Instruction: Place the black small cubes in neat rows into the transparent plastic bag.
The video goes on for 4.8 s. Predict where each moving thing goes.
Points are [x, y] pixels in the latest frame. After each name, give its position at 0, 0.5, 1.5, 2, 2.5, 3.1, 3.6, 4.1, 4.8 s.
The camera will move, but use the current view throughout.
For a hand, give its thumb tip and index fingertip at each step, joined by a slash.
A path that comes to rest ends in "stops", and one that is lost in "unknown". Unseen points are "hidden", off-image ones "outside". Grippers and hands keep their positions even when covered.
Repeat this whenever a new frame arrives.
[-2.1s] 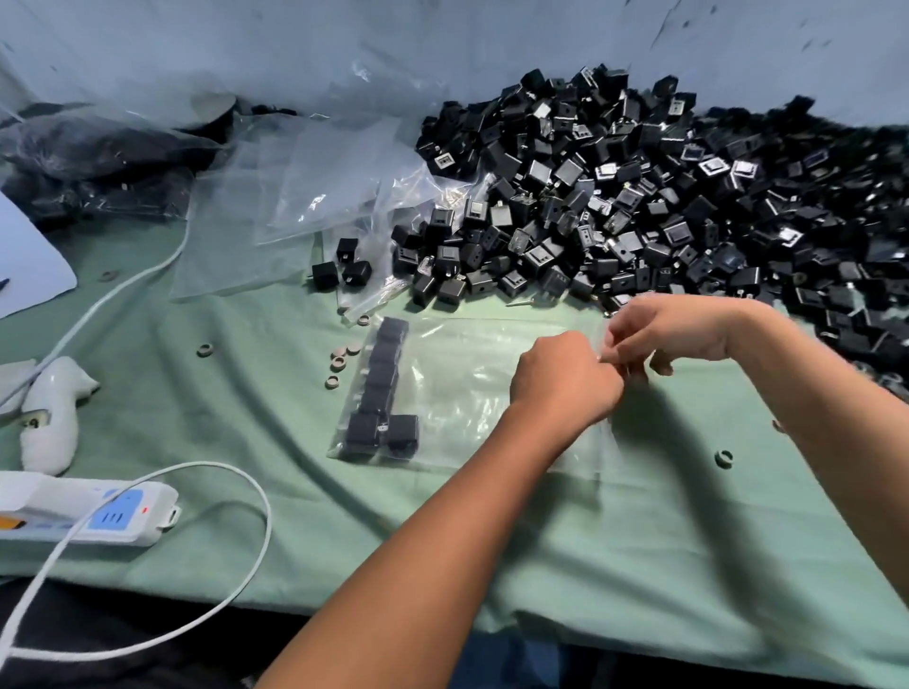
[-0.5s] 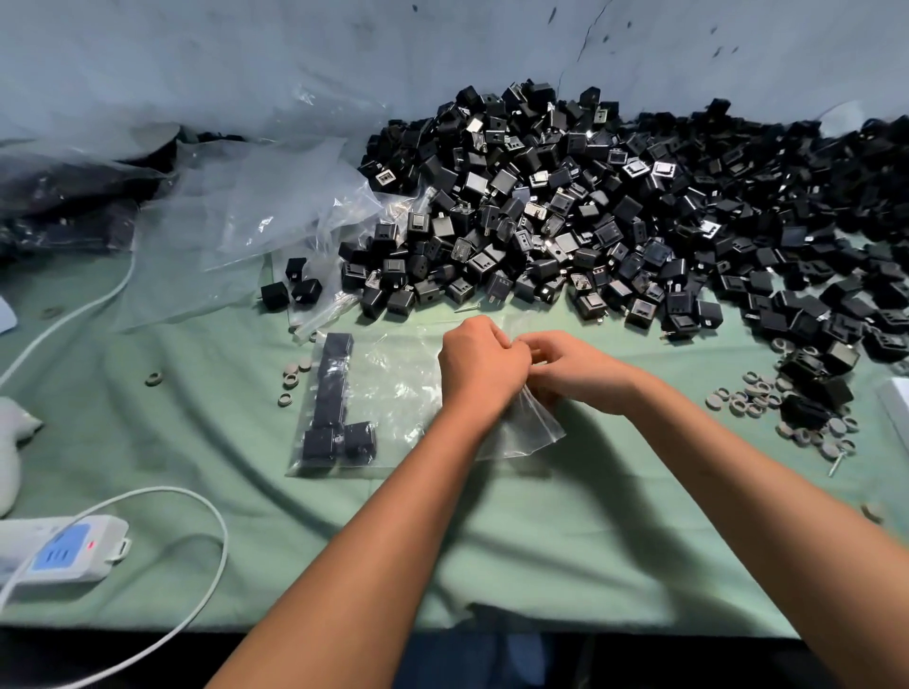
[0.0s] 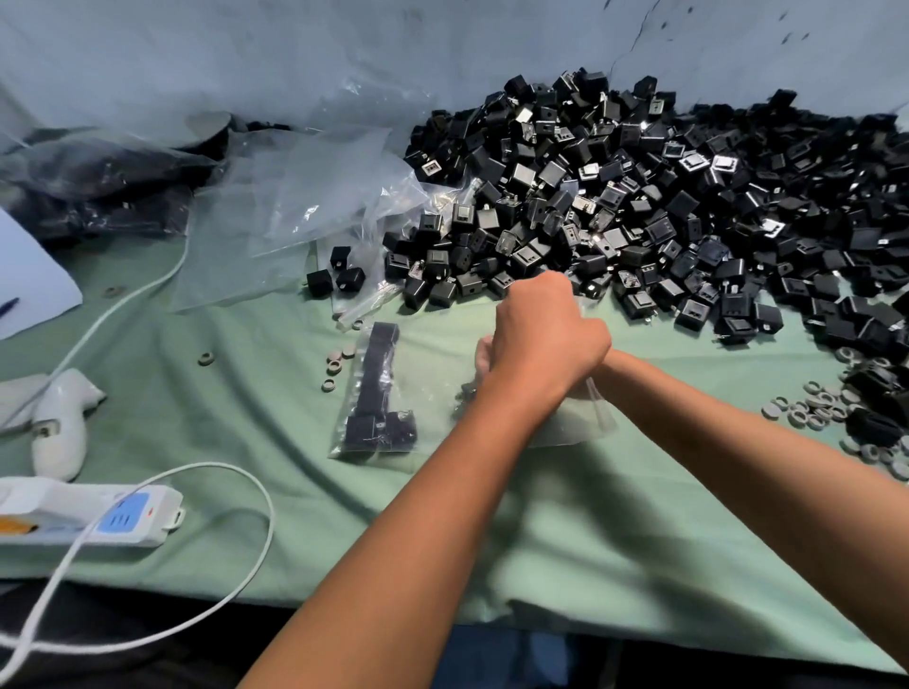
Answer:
transparent zip bag: [457, 389] [490, 399] [480, 405] [477, 401] [477, 401] [477, 396] [485, 399] [480, 396] [489, 403]
small black cube: [539, 281] [539, 281] [539, 281] [535, 281] [622, 404] [466, 377] [454, 375] [414, 385] hidden
left hand: [576, 324]/[571, 320] [382, 309]/[388, 323] [446, 363]/[420, 325] [448, 366]/[418, 325] [452, 365]/[418, 324] [444, 359]/[417, 324] [391, 317]/[401, 317] [368, 327]/[387, 335] [442, 366]/[415, 323]

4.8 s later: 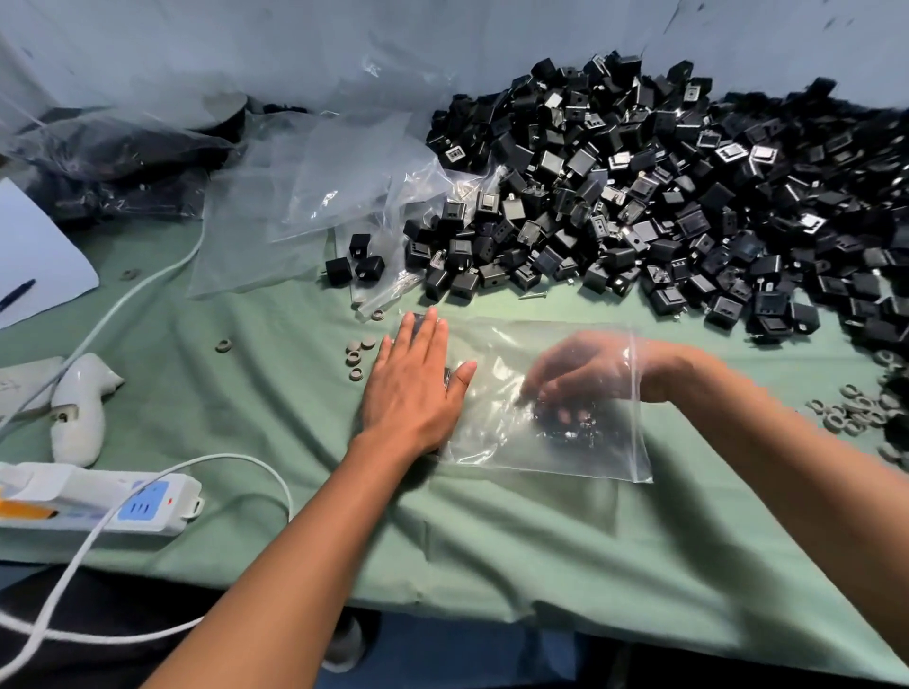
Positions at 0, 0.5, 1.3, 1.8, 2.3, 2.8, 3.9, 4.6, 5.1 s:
transparent zip bag: [514, 398] [502, 397] [510, 394] [496, 385] [503, 391] [499, 387] [497, 390] [497, 390] [505, 397]
small black cube: hidden [547, 264] [593, 404] [473, 350] [490, 386] [469, 350] hidden [430, 352] [431, 353]
left hand: [468, 360]/[439, 314] [470, 361]/[438, 314] [470, 358]/[439, 312] [471, 358]/[437, 309] [469, 356]/[436, 308] [468, 357]/[435, 308] [455, 342]/[422, 303] [407, 345]/[403, 320] [463, 346]/[437, 303]
right hand: [547, 395]/[530, 397] [542, 289]/[534, 243] [590, 410]/[585, 409] [473, 352]/[468, 342] [492, 405]/[480, 397] [475, 349]/[466, 345] [456, 362]/[443, 339] [444, 350]/[435, 350] [517, 385]/[510, 392]

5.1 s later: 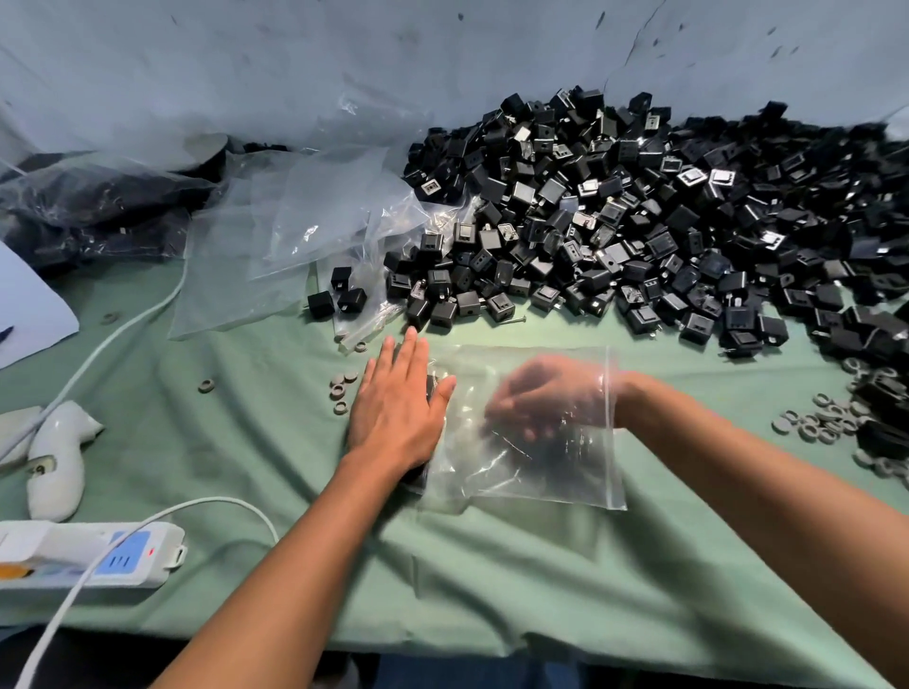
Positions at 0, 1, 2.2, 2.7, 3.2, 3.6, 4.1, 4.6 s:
transparent zip bag: [490, 423] [483, 428] [471, 424] [485, 422] stops
small black cube: hidden [622, 317] hidden hidden hidden [426, 361] stops
left hand: [445, 375]/[419, 333] [548, 354]/[513, 357] [586, 365]/[584, 368] [473, 316]/[472, 338] [416, 374]/[415, 371] [358, 356]/[374, 339] [420, 362]/[413, 337] [454, 373]/[431, 333]
right hand: [500, 412]/[494, 419] [630, 306]/[618, 327] unknown

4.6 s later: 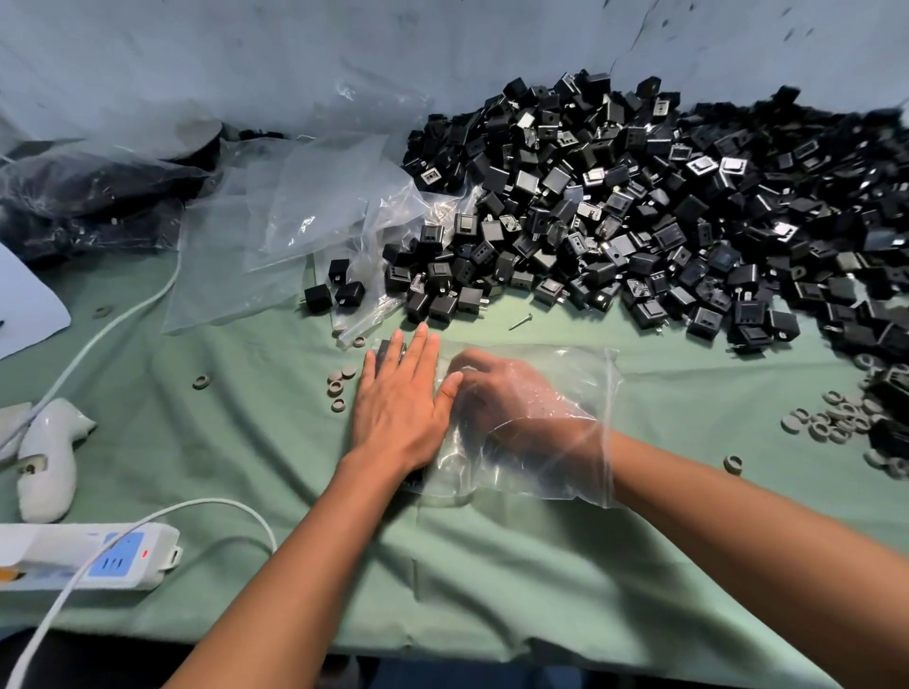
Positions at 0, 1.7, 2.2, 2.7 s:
left hand: [455, 370]/[432, 328] [621, 354]/[617, 363] [344, 335]/[354, 363] [460, 378]/[444, 356]

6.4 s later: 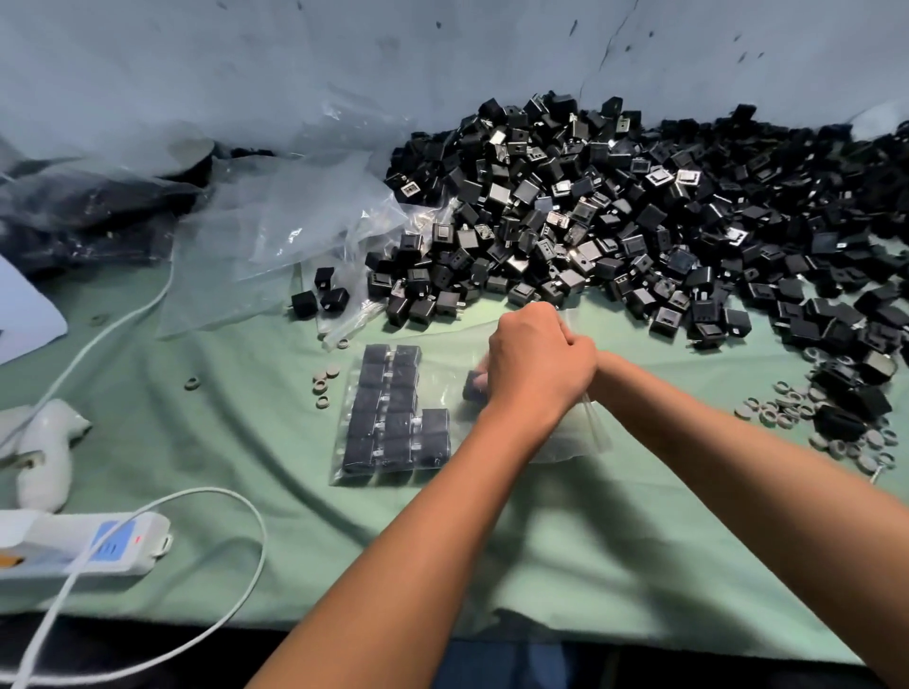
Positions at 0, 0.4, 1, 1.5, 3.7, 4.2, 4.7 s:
left hand: [567, 336]/[566, 344] [383, 363]/[385, 359] [404, 372]/[401, 367] [469, 373]/[435, 332] unknown

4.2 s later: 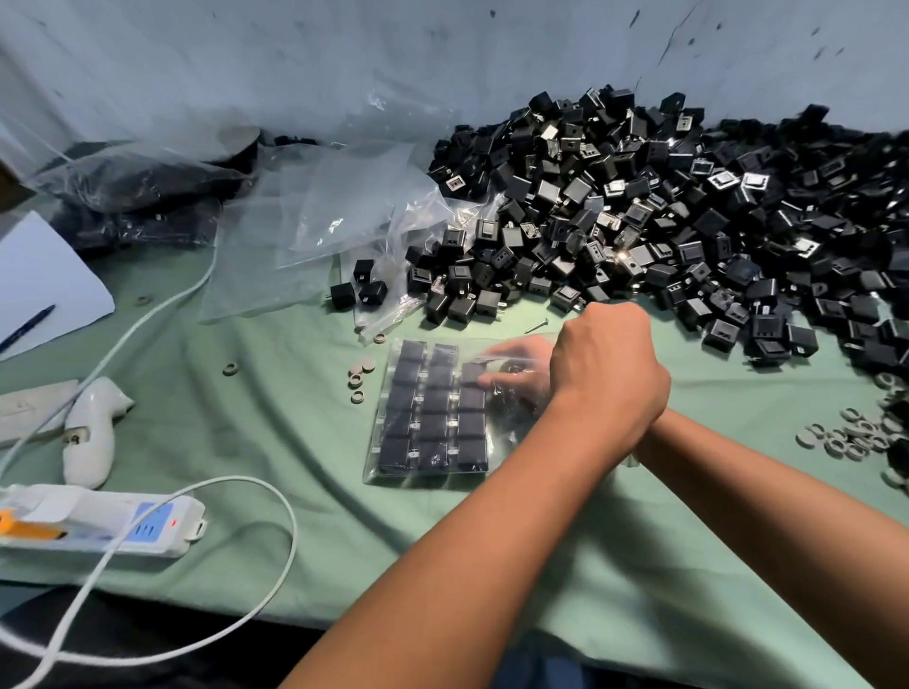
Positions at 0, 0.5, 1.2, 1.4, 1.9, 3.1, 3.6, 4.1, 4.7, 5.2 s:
transparent zip bag: [500, 408] [511, 406] [508, 415] [508, 415] [509, 415] [506, 410] [507, 411] [519, 411] stops
small black cube: hidden hidden [626, 286] [670, 351] [549, 395] hidden hidden hidden [511, 358] [497, 356]
left hand: [629, 346]/[628, 344] [524, 328]/[512, 332] [518, 380]/[469, 334] [519, 380]/[470, 334] [511, 381]/[470, 335] [601, 368]/[598, 366] [638, 353]/[628, 347] [482, 335]/[484, 341] [484, 365]/[479, 362] [453, 339]/[452, 331]

